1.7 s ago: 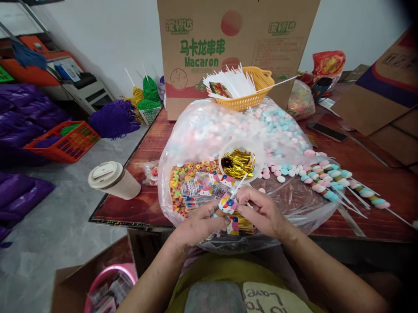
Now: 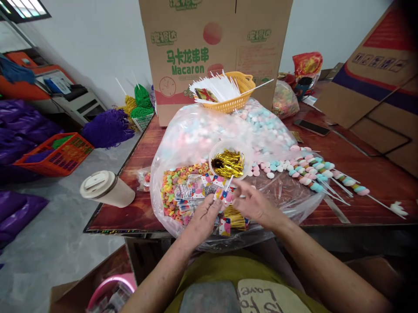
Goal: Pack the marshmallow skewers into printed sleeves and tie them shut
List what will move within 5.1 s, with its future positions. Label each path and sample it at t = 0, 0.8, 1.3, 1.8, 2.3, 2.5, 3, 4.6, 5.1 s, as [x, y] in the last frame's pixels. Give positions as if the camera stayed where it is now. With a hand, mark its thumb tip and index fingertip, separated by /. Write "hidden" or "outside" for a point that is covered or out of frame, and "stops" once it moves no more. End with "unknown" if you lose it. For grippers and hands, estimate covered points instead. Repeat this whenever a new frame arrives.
marshmallow skewer in printed sleeve: [220, 198] [224, 231] [219, 207] [211, 202] [219, 210] [224, 216] [236, 218] [244, 215] [307, 232]
gold twist tie: hidden hidden hidden hidden [228, 201] [240, 206] [236, 210] [241, 226] hidden
left hand: [223, 201]/[228, 204] [231, 219]/[227, 233] [220, 203]/[224, 206] [216, 191]/[219, 199] [227, 197]/[228, 199] [231, 202]/[232, 207] [235, 216]/[239, 220] [249, 213]/[250, 208] [312, 271]/[289, 264]
right hand: [229, 198]/[229, 192] [232, 221]/[221, 216] [232, 179]/[235, 188] [246, 155]/[242, 158] [233, 207]/[234, 215] [252, 207]/[254, 216] [240, 215]/[241, 223] [246, 222]/[248, 236] [305, 236]/[299, 228]

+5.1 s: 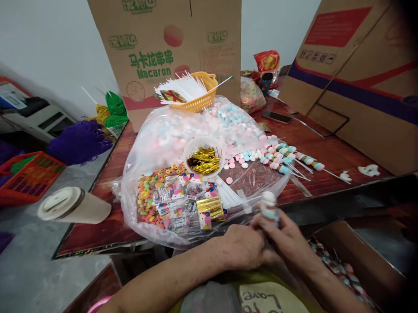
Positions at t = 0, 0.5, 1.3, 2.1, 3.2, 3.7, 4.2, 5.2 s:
clear printed sleeve: hidden [187, 185] [227, 197] [239, 192] [214, 190] [217, 204] [218, 211] [225, 215]
pastel marshmallow skewer: hidden hidden hidden hidden [256, 184] [246, 198] [240, 206] [241, 212]
left hand: [272, 244]/[256, 243] [194, 182]/[188, 180] [232, 199]/[227, 205] [240, 198]/[234, 201] [212, 197]/[221, 194] [214, 204]/[221, 206] [233, 227]/[227, 218] [236, 223]/[232, 213]

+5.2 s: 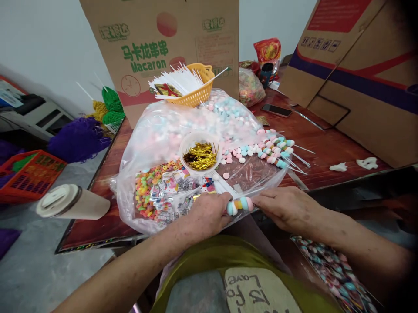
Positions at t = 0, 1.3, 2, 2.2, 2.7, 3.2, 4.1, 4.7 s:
clear printed sleeve: [221, 210] [210, 217] [213, 220] [211, 226] [217, 216] [216, 212] [215, 205] hidden
pastel marshmallow skewer: [236, 206] [229, 213] [233, 216] [234, 218] [232, 216] [230, 222] [229, 205] [228, 209]
left hand: [231, 216]/[227, 207] [224, 244]/[222, 229] [222, 243]/[228, 220] [225, 249]/[225, 238] [228, 237]/[227, 214] [240, 238]/[227, 234] [218, 216]/[210, 203] [234, 230]/[230, 207]
right hand: [265, 204]/[256, 207] [257, 216]/[249, 212] [262, 213]/[253, 211] [265, 215]/[254, 213] [260, 216]/[250, 215] [243, 225]/[238, 222] [257, 205]/[245, 205] [242, 207]/[236, 208]

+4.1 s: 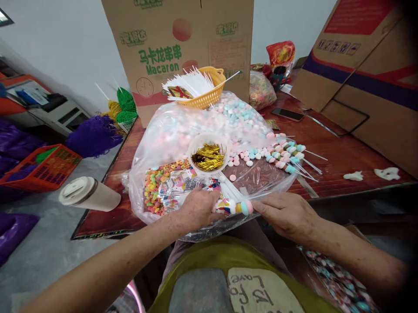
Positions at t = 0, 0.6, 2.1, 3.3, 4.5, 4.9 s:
clear printed sleeve: [221, 206] hidden [203, 189] [205, 191] [205, 187] [202, 188]
pastel marshmallow skewer: [236, 207] [234, 211] [209, 195] [210, 199] [213, 193] [211, 195]
left hand: [224, 217]/[216, 204] [239, 232]/[237, 209] [192, 160]/[201, 167] [185, 173]/[211, 174] [200, 176]/[207, 173] [187, 173]/[204, 182]
right hand: [264, 208]/[252, 208] [249, 209]/[242, 210] [217, 206]/[216, 219] [220, 212]/[218, 220] [227, 205]/[223, 208] [224, 207]/[223, 206]

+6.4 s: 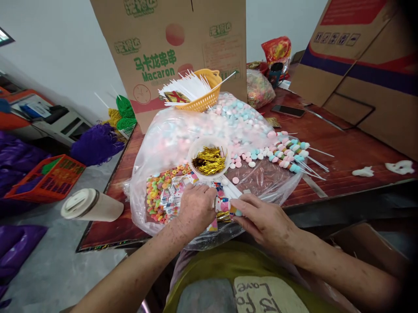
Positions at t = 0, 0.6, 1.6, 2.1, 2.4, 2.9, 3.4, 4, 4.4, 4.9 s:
clear printed sleeve: [220, 204] [221, 207] [219, 208] [220, 200] [224, 204] [222, 204] [226, 205] [225, 208] [221, 210] [207, 233]
pastel marshmallow skewer: [227, 206] [224, 207] [230, 207] [230, 201] [236, 205] [235, 204] [238, 204] [235, 206] [232, 208] [231, 221]
left hand: [215, 202]/[212, 201] [228, 214]/[223, 210] [222, 228]/[211, 219] [223, 211]/[217, 193] [226, 215]/[228, 201] [233, 218]/[232, 206] [229, 206]/[229, 203] [220, 206]/[224, 208] [227, 231]/[224, 197] [243, 244]/[243, 218]
right hand: [238, 217]/[228, 208] [242, 214]/[227, 207] [268, 206]/[263, 211] [266, 207]/[263, 211] [276, 208]/[270, 211] [270, 205]/[265, 209] [275, 204]/[273, 211] [274, 208]/[271, 215] [270, 209]/[266, 213] [251, 217]/[256, 227]

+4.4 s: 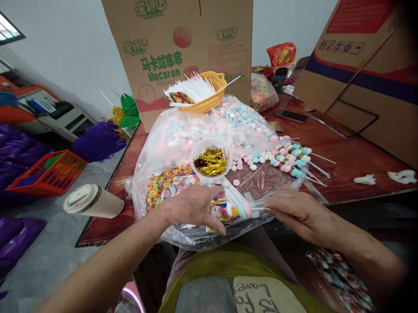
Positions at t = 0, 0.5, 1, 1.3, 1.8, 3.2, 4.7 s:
clear printed sleeve: [222, 211] [207, 234] [219, 217] [219, 216] [205, 230] [196, 195] [201, 193]
pastel marshmallow skewer: [233, 210] [231, 223] [224, 217] [224, 216] [224, 220] [202, 202] [205, 197]
left hand: [227, 232]/[226, 198] [243, 247]/[243, 221] [228, 239]/[224, 230] [223, 237]/[220, 222] [229, 242]/[236, 221] [188, 164]/[191, 175] [197, 175]/[201, 179]
right hand: [271, 213]/[266, 217] [251, 220]/[256, 230] [251, 218]/[253, 226] [248, 215]/[250, 223] [246, 217]/[245, 224] [218, 221]/[219, 235] [219, 211]/[226, 228]

